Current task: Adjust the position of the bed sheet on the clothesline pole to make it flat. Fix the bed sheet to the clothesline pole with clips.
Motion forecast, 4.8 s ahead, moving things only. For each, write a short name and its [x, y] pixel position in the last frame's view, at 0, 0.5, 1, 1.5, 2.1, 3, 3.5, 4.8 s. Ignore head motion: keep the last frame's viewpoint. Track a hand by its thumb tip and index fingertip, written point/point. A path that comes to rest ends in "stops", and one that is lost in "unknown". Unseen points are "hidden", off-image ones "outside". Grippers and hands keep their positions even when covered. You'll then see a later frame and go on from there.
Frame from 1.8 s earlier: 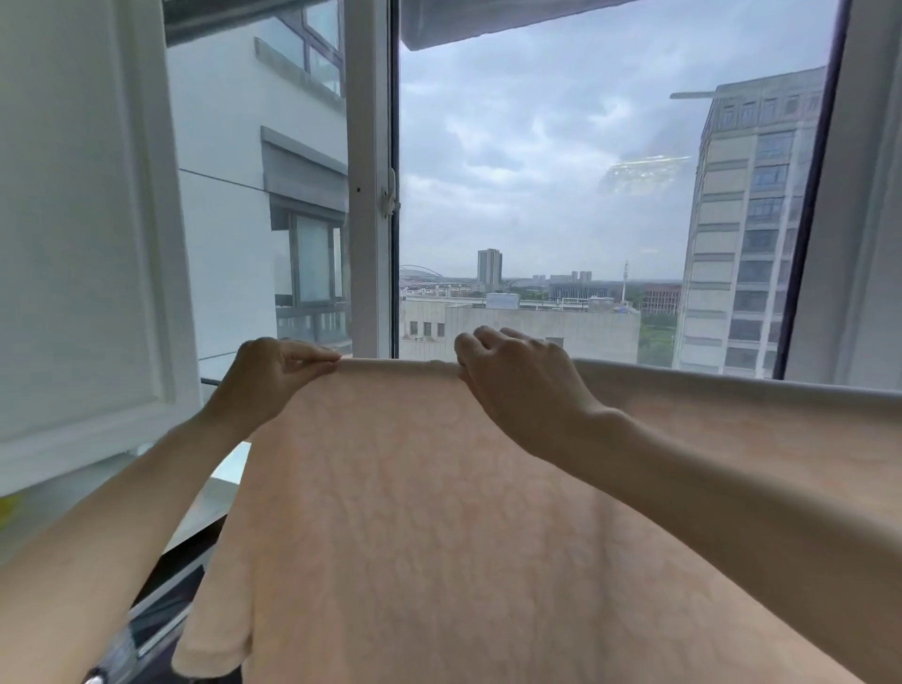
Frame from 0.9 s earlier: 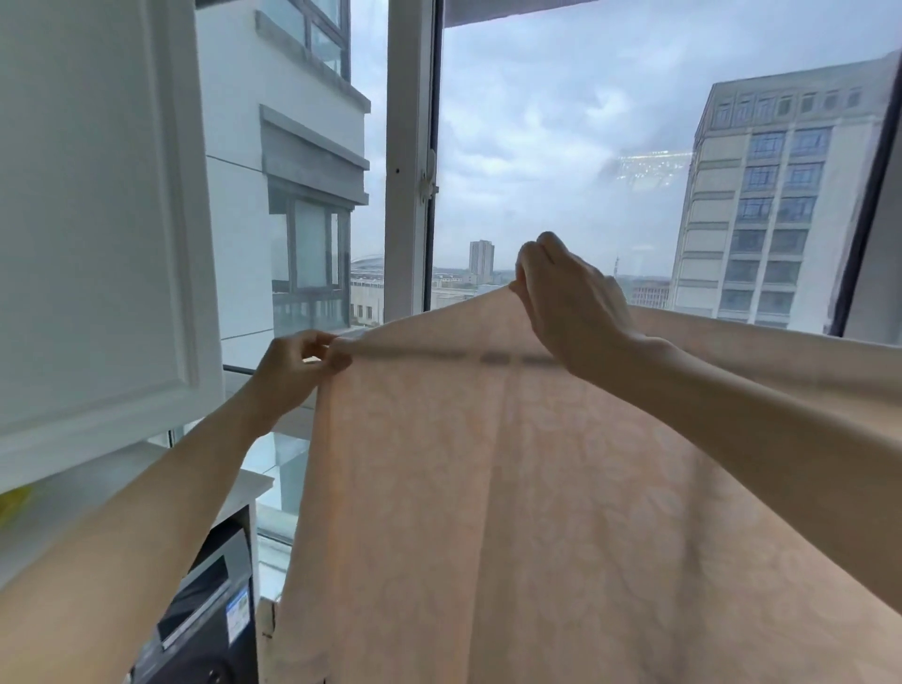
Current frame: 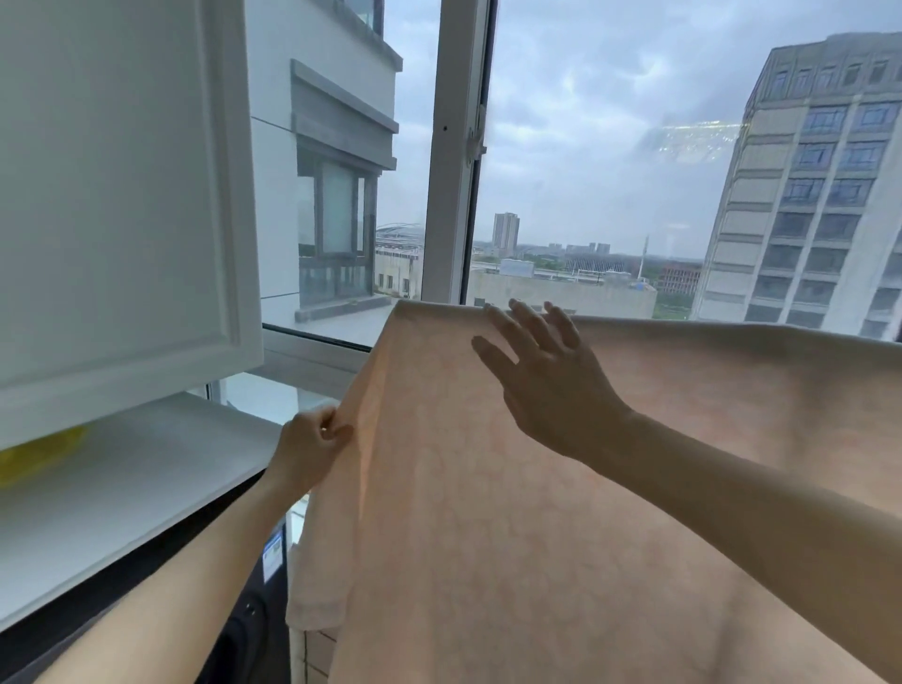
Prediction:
peach bed sheet: [606, 515] [739, 582] stops
left hand: [345, 429]/[339, 441] [265, 571]/[267, 552] outside outside outside outside outside outside
right hand: [518, 375]/[490, 337] [399, 510]/[379, 467] outside outside outside outside outside outside

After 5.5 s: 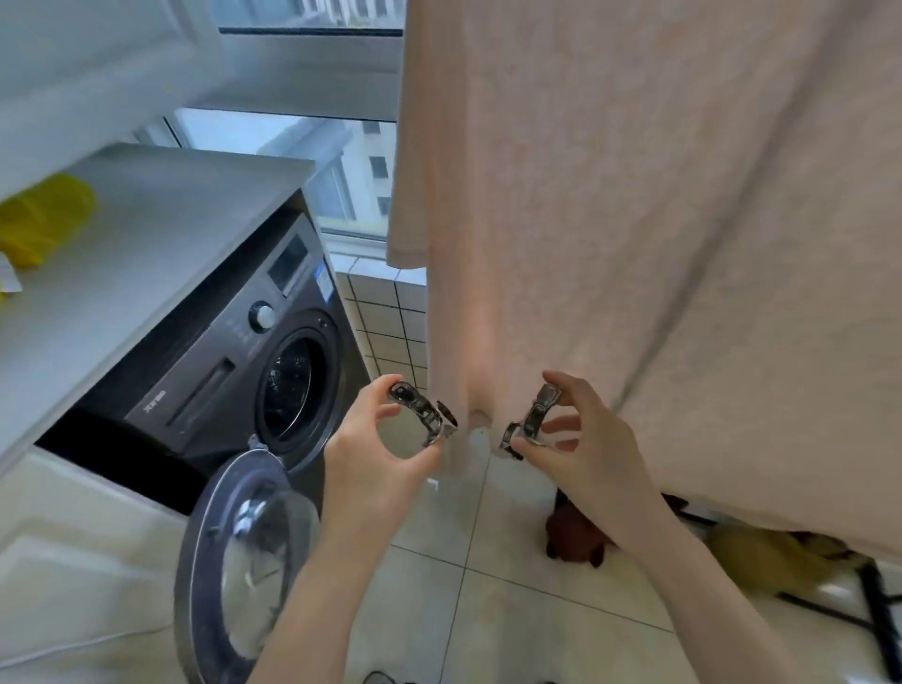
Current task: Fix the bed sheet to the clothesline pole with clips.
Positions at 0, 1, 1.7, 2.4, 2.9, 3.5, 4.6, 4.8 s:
large metal clip: [426, 413] [570, 131] outside outside outside outside stops
large metal clip: [528, 422] [665, 148] outside outside outside outside outside outside
left hand: [448, 439]/[407, 375] [600, 151]/[563, 66] outside outside outside outside outside outside
right hand: [507, 444]/[537, 373] [663, 160]/[700, 100] outside outside outside outside outside outside

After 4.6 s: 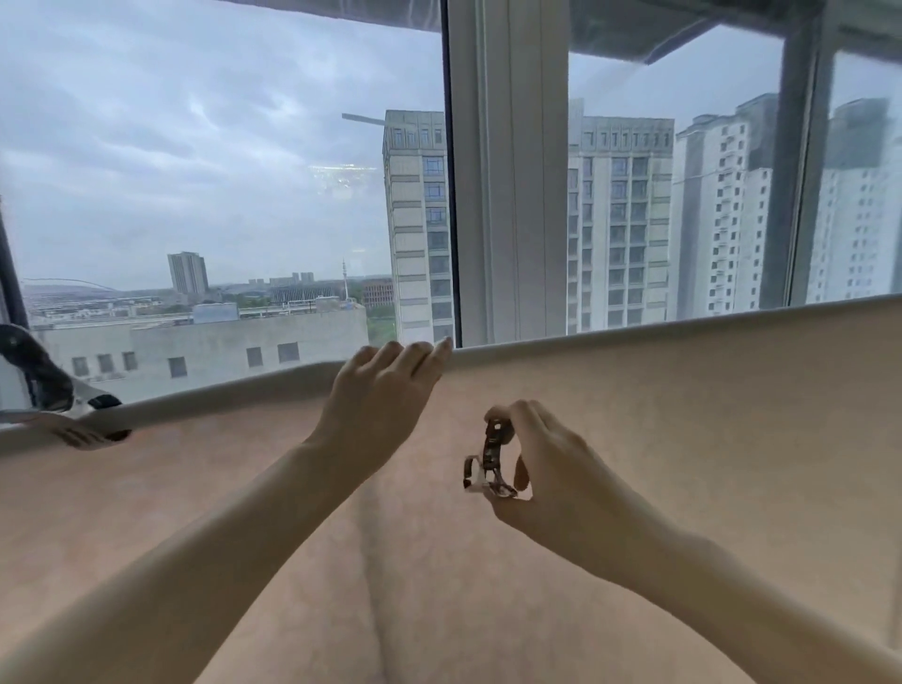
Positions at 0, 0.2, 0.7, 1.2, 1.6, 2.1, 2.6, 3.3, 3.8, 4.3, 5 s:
large metal clip: [489, 461] [564, 446] [732, 449] [790, 446] [810, 393] [852, 366] outside outside outside outside outside
left hand: [420, 374]/[438, 339] [470, 368]/[492, 333] [606, 346]/[606, 318] [659, 340]/[694, 319] [727, 326]/[730, 311] [789, 325]/[801, 309] [834, 326]/[856, 302] outside outside outside outside
right hand: [481, 493]/[483, 426] [570, 476]/[558, 418] [757, 475]/[734, 416] [818, 466]/[795, 401] [841, 408]/[814, 357] [873, 377]/[861, 332] outside outside outside outside outside

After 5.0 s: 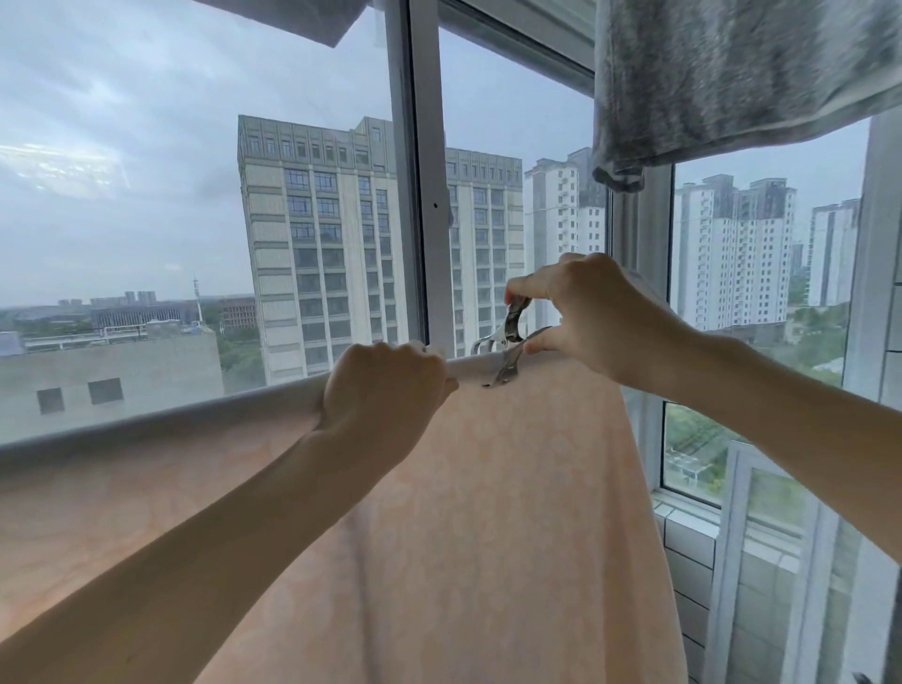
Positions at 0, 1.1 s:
large metal clip: [505, 347] [473, 377]
left hand: [466, 373]/[417, 371] [393, 373]/[370, 387]
right hand: [519, 351]/[504, 300] [464, 356]/[444, 292]

